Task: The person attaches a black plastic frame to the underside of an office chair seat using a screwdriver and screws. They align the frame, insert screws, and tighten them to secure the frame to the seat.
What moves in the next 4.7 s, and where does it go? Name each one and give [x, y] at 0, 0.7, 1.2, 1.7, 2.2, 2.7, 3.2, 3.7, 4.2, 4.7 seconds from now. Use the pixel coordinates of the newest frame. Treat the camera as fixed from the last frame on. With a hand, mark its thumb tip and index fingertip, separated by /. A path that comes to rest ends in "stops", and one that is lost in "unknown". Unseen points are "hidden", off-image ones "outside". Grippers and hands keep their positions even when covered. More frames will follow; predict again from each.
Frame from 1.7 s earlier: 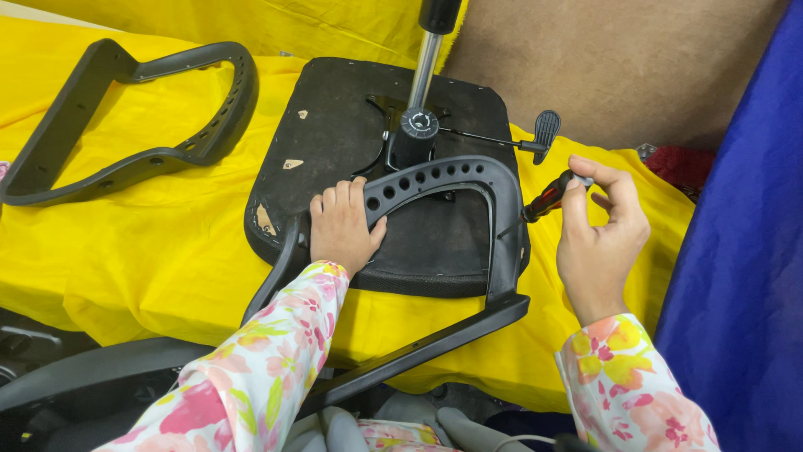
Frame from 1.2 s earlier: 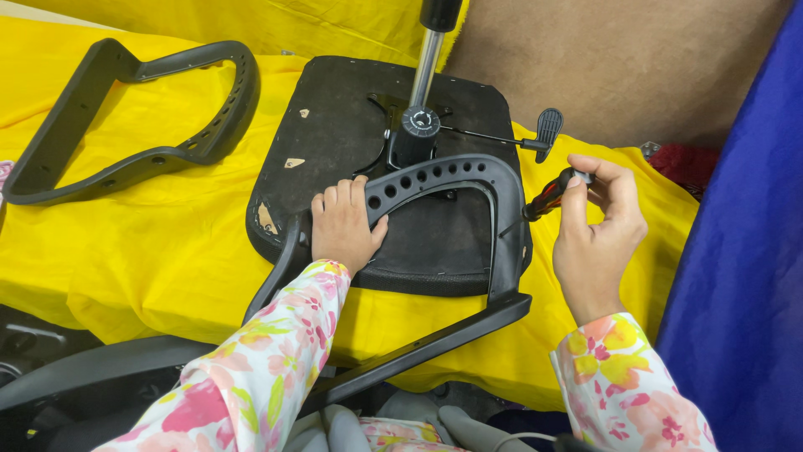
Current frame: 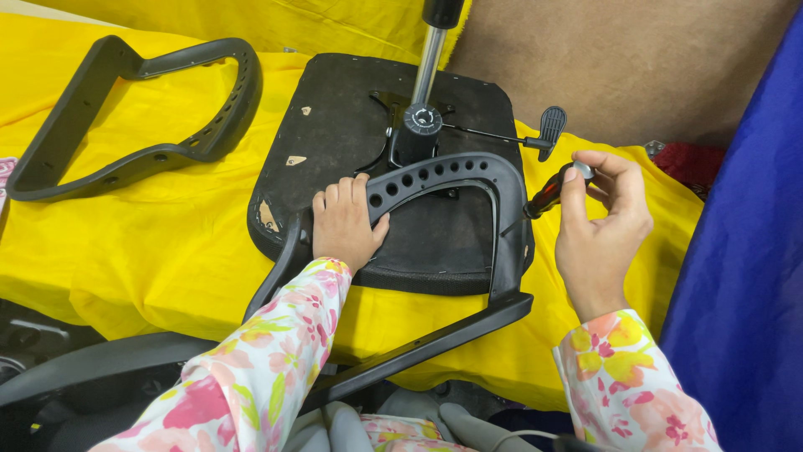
right hand: [573, 170]/[581, 159] [570, 177]/[571, 163] [572, 172]/[582, 162] [568, 171]/[577, 166] [561, 173]/[575, 169] [553, 185]/[568, 177] [565, 175]/[574, 164] [586, 175]/[587, 160] [571, 174]/[579, 164] [556, 177]/[564, 159]

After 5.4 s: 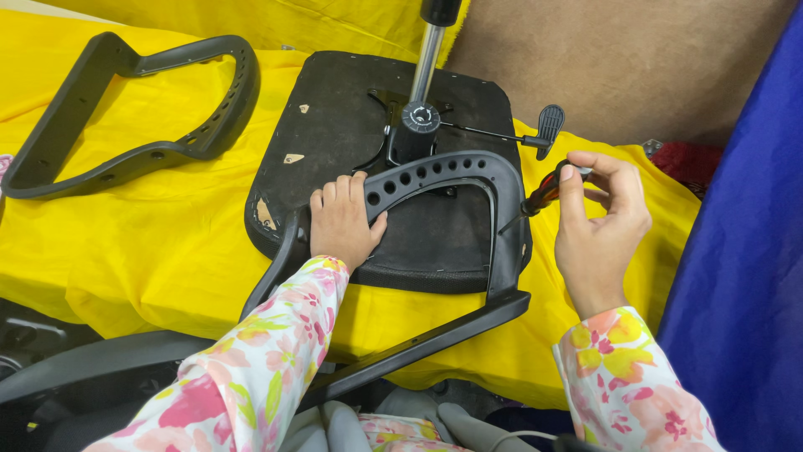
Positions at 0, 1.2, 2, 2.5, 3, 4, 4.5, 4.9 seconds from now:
black plastic armrest frame: [452, 168] [451, 166] [452, 168] [451, 169] [452, 168] [459, 161] [456, 155] [443, 146]
red and black screwdriver: [542, 197] [541, 198] [546, 198] [540, 200] [543, 203] [613, 199] [597, 257] [611, 289]
small screw: hidden hidden hidden hidden hidden hidden [591, 185] [602, 210]
left hand: [384, 215]/[360, 172] [384, 215]/[360, 174] [384, 216]/[360, 174] [384, 216]/[359, 173] [384, 215]/[358, 173] [384, 215]/[358, 172] [385, 210]/[359, 167] [376, 200]/[345, 154]
right hand: [568, 167]/[575, 159] [561, 171]/[575, 169] [572, 178]/[591, 160] [562, 172]/[578, 173] [557, 172]/[575, 167] [664, 206]/[650, 208] [614, 267]/[593, 261] [631, 304]/[608, 291]

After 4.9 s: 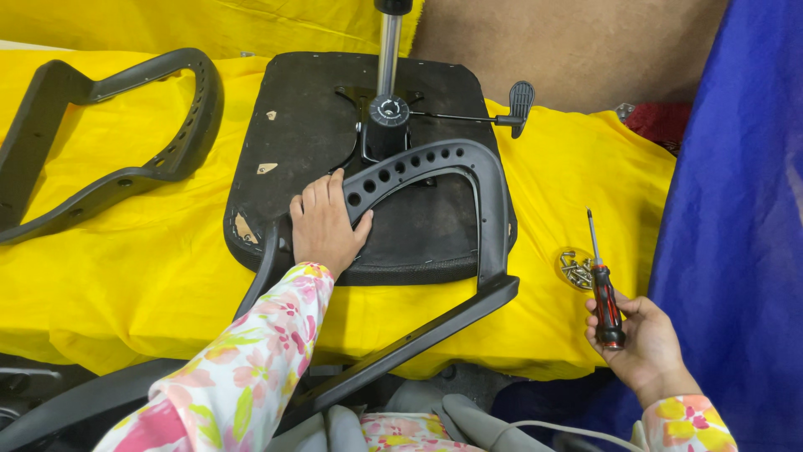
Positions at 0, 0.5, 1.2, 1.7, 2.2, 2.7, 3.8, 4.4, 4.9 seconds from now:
black plastic armrest frame: [430, 161] [395, 154] [280, 176] [280, 176] [280, 176] [280, 176] [378, 189] [479, 207] [467, 210]
red and black screwdriver: [602, 289] [595, 290] [540, 269] [537, 270] [532, 270] [535, 268] [440, 246] [399, 227] [390, 227]
small screw: [588, 212] [576, 220] [501, 188] [495, 189] hidden hidden hidden hidden hidden
left hand: [369, 213]/[336, 170] [355, 213]/[335, 162] [495, 188]/[494, 181] [491, 185]/[489, 183] [463, 194]/[462, 193] [446, 185]/[451, 174] [299, 232]/[282, 238] [355, 206]/[338, 201] [369, 215]/[349, 204]
right hand: [622, 302]/[599, 290] [614, 298]/[593, 295] [550, 260]/[539, 273] [546, 260]/[537, 276] [540, 260]/[531, 276] [544, 260]/[535, 274] [445, 253]/[457, 229] [398, 236]/[413, 206] [388, 238]/[402, 211]

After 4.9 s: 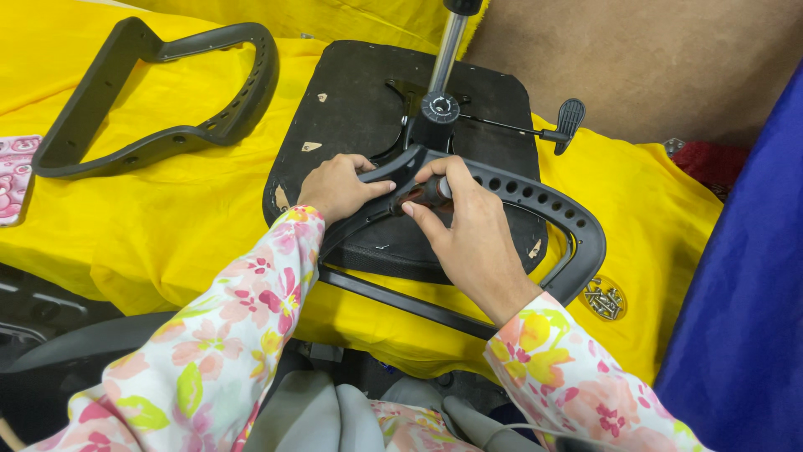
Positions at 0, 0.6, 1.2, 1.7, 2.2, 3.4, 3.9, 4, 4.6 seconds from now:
black plastic armrest frame: [494, 186] [506, 192] [502, 192] [514, 196] [528, 197] [541, 201] [526, 197] [522, 195] [512, 193]
red and black screwdriver: [414, 197] [409, 195] [402, 179] [391, 192] [396, 196] [388, 196] [393, 184] [386, 199] [391, 202]
left hand: [392, 188]/[372, 177] [393, 189]/[374, 176] [391, 173]/[376, 174] [386, 170]/[371, 175] [386, 170]/[378, 171] [383, 172]/[380, 171] [377, 180]/[359, 195] [372, 179]/[355, 192] [376, 181]/[369, 197]
right hand: [410, 208]/[428, 182] [405, 204]/[420, 177] [388, 190]/[397, 163] [377, 182]/[385, 163] [390, 176]/[405, 163] [379, 181]/[395, 166] [371, 203]/[392, 169] [380, 193]/[392, 170] [385, 203]/[387, 178]

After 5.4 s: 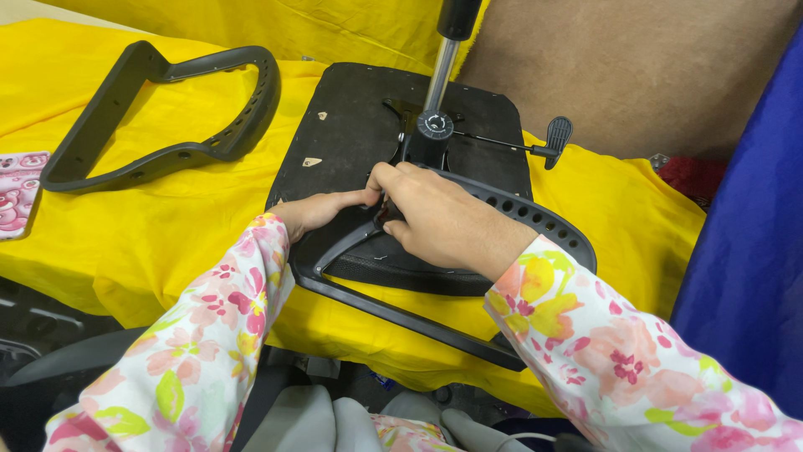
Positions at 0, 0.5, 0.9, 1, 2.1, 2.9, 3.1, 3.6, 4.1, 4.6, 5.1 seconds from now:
right hand: [384, 228]/[373, 195] [404, 227]/[374, 199] [381, 206]/[388, 185] [393, 227]/[373, 193] [380, 216]/[379, 186] [387, 224]/[367, 185] [364, 210]/[389, 180] [386, 222]/[374, 184] [380, 213]/[376, 189] [386, 202]/[403, 186] [368, 215]/[389, 179]

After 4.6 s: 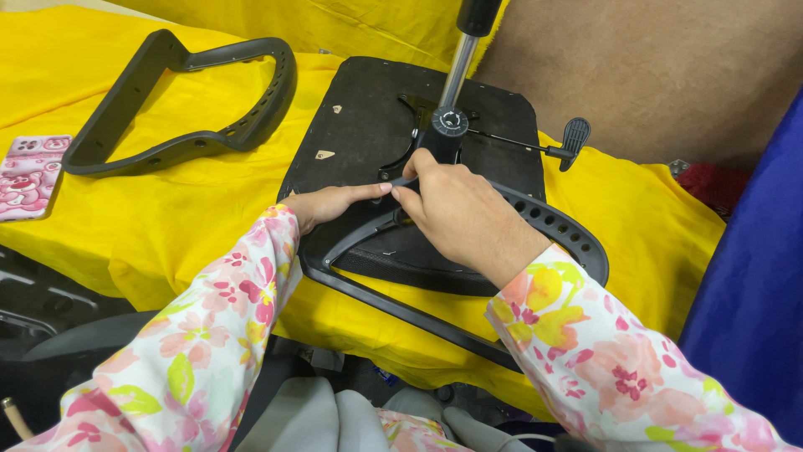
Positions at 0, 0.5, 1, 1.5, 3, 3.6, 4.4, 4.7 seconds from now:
black plastic armrest frame: [512, 201] [501, 198] [495, 194] [505, 197] [494, 197] [497, 197] [506, 197] [519, 202]
red and black screwdriver: [401, 210] [412, 199] [410, 203] [408, 201] [407, 200] [408, 201] [412, 196] [412, 195]
right hand: [401, 197]/[418, 182] [382, 209]/[405, 174] [406, 219]/[395, 182] [402, 206]/[403, 180] [386, 223]/[398, 179] [406, 216]/[395, 180] [391, 208]/[411, 176] [408, 208]/[405, 172]

